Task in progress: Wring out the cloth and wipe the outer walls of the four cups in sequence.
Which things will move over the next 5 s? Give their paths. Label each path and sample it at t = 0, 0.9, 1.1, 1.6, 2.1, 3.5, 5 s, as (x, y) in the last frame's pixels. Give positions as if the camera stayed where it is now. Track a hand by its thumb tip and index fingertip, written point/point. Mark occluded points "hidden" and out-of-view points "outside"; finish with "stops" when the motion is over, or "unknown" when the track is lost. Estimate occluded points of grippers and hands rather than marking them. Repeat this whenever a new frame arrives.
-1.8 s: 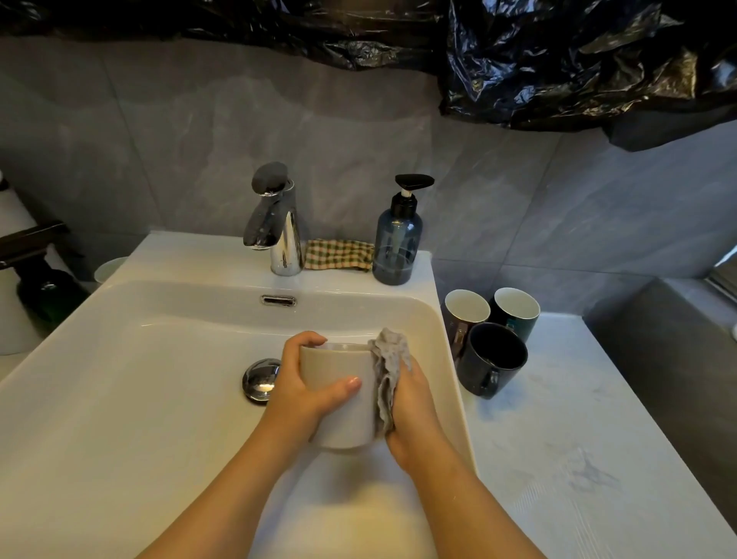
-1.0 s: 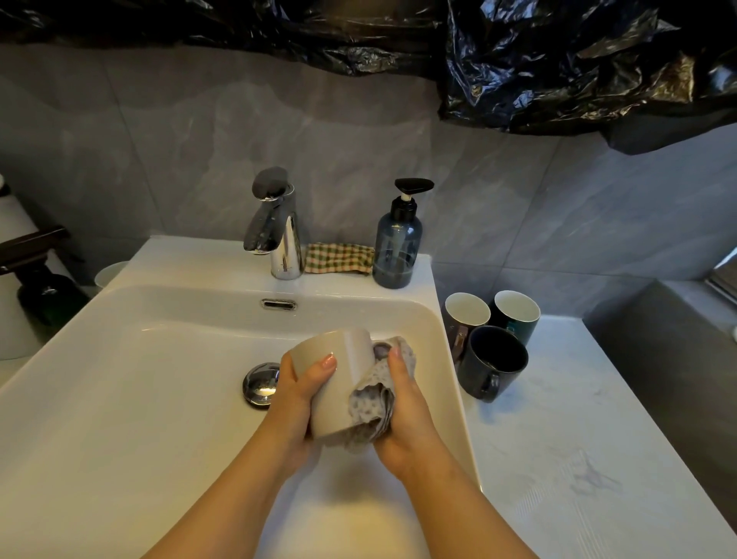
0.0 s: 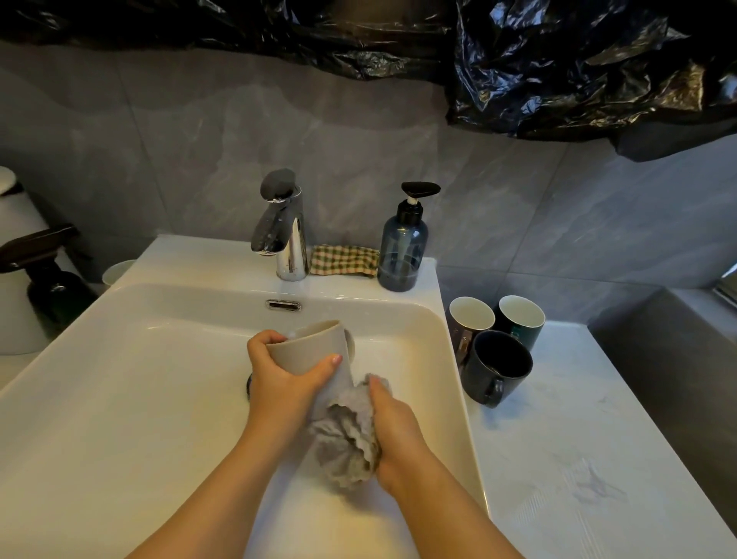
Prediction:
beige mug: (316, 364) (339, 399) (324, 401) (327, 413) (324, 405) (330, 411) (336, 391)
gray patterned cloth: (348, 435) (388, 392) (369, 402) (370, 417) (370, 435) hidden (366, 450)
left hand: (336, 352)/(284, 330) (338, 382)/(327, 355) (322, 362)/(315, 368) (325, 375)/(341, 395) (319, 378)/(308, 354) (310, 351)/(341, 374) (316, 350)/(327, 339)
right hand: (369, 372)/(342, 390) (360, 362)/(351, 378) (372, 333)/(348, 363) (300, 441)/(312, 382) (330, 366)/(301, 376) (311, 438)/(295, 412) (320, 383)/(314, 361)

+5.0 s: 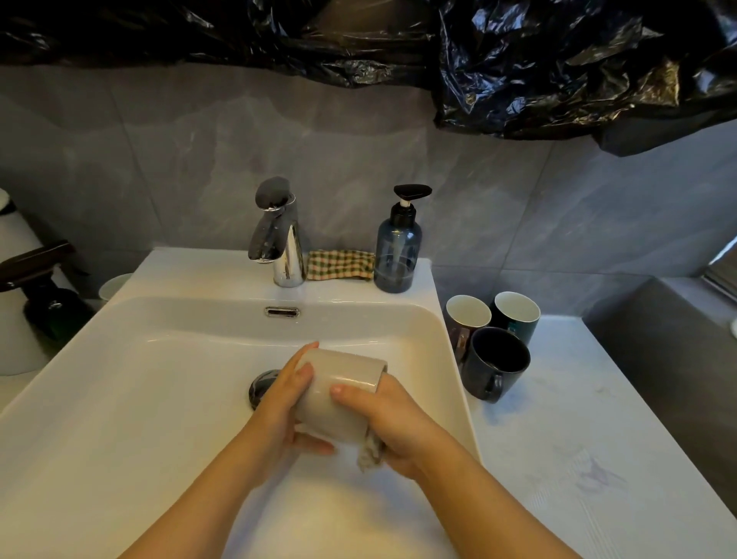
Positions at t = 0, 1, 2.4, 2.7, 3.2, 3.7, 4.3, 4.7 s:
beige mug: (339, 394) (345, 404) (349, 360) (345, 336) (490, 367) (602, 436) (553, 377) (560, 375)
gray patterned cloth: (371, 451) (379, 446) (390, 364) (368, 383) (510, 411) (605, 477) (568, 405) (594, 435)
left hand: (317, 354)/(327, 343) (323, 375)/(334, 352) (303, 329)/(295, 373) (302, 325)/(308, 362) (451, 335)/(460, 375) (595, 439)/(608, 469) (550, 394)/(570, 413) (548, 388)/(552, 383)
right hand: (322, 386)/(316, 365) (353, 356)/(329, 374) (386, 312)/(360, 321) (384, 350)/(348, 345) (541, 361)/(524, 359) (643, 433)/(650, 433) (584, 375)/(593, 366) (615, 386)/(603, 395)

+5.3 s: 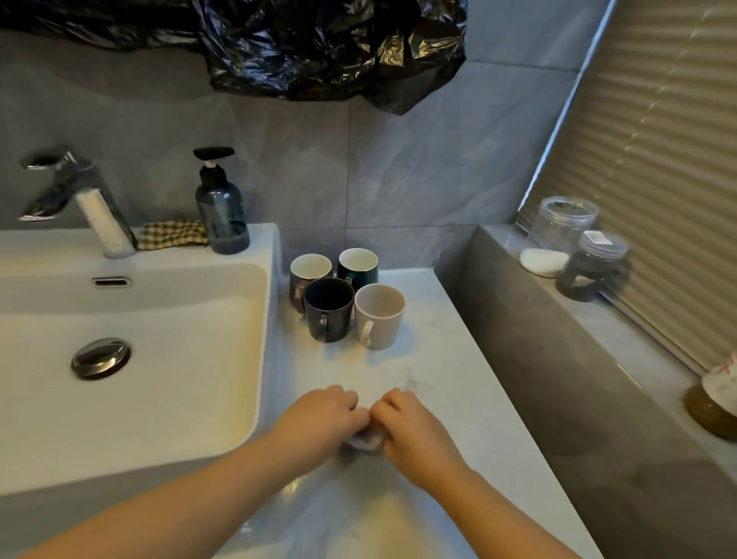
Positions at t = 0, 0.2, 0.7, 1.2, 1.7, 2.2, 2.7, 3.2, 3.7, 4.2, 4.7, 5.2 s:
beige mug: (378, 315) (378, 315) (378, 315) (382, 308) (428, 307) (438, 272) (431, 261) stops
gray patterned cloth: (368, 437) (365, 448) (352, 457) (352, 457) (352, 457) hidden hidden hidden hidden hidden hidden hidden
black mug: (328, 308) (328, 308) (328, 308) (330, 306) (381, 300) (395, 267) (392, 259) stops
left hand: (343, 448)/(339, 440) (336, 501)/(340, 478) (323, 334)/(332, 331) (328, 320)/(338, 332) (376, 313)/(384, 327) (396, 281)/(403, 292) (395, 271)/(402, 283) (392, 269)/(401, 276) (365, 280)/(370, 279) (303, 303)/(296, 299) (302, 288)/(308, 304) (294, 277)/(300, 291)
right hand: (379, 430)/(371, 422) (387, 477)/(371, 473) (379, 341)/(374, 344) (376, 323)/(363, 330) (434, 319)/(423, 328) (444, 284)/(437, 291) (440, 274)/(433, 281) (436, 272)/(432, 280) (414, 263)/(412, 258) (363, 284)/(366, 277) (346, 282)/(350, 284) (341, 282)/(345, 282)

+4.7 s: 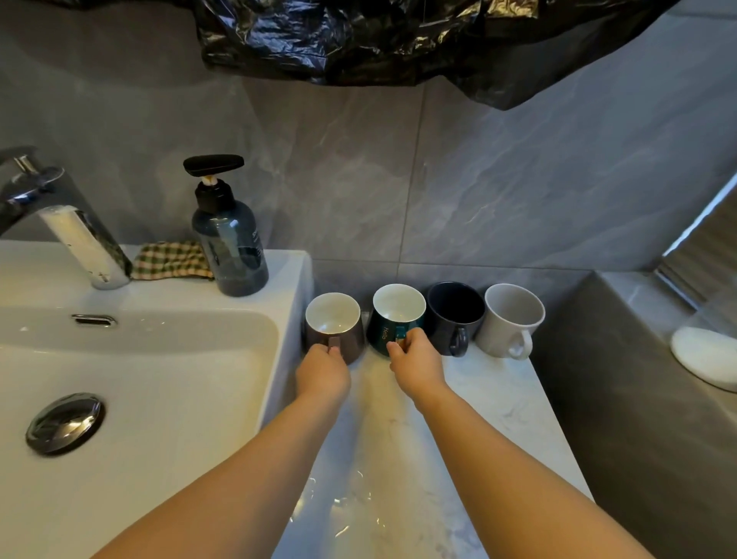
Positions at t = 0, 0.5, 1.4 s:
left hand: (331, 342)/(337, 361) (323, 324)/(329, 342) (336, 343)/(329, 335)

